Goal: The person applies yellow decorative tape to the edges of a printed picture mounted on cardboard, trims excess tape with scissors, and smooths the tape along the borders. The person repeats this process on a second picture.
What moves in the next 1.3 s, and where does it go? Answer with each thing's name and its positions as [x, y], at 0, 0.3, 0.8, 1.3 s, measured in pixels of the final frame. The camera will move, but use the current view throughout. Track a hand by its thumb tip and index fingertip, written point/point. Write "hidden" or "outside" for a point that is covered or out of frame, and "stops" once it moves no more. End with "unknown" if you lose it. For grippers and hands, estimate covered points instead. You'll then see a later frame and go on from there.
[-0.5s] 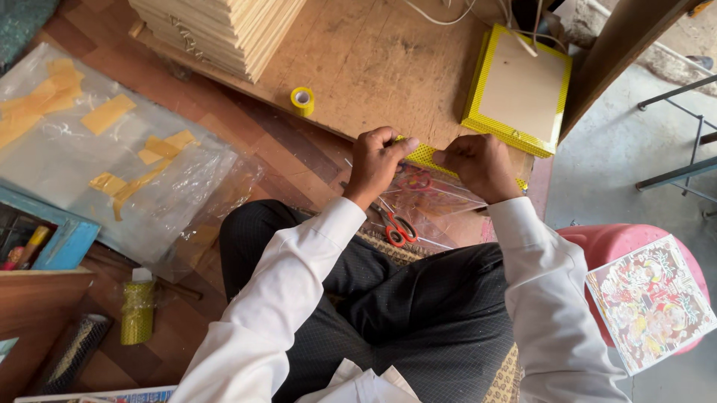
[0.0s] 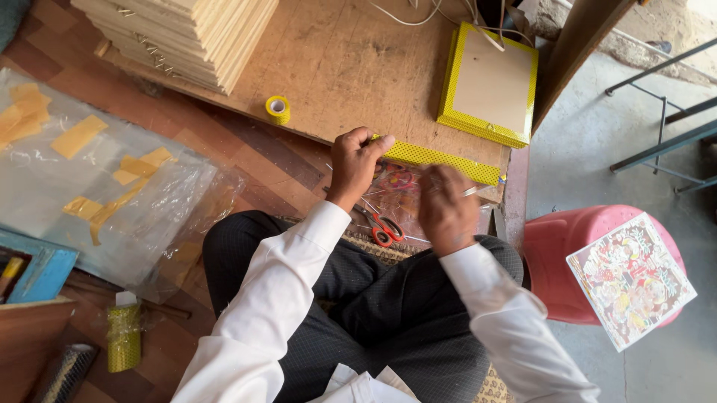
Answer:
picture board with yellow dotted tape edge: [435, 160] [437, 163] [437, 166] [423, 217]
left hand: [390, 135]/[379, 153] [387, 137]/[378, 153] [388, 143]/[382, 158] [374, 201]/[371, 202]
right hand: [419, 175]/[419, 163] [417, 181]/[416, 165] [469, 190]/[459, 174] [444, 234]/[467, 201]

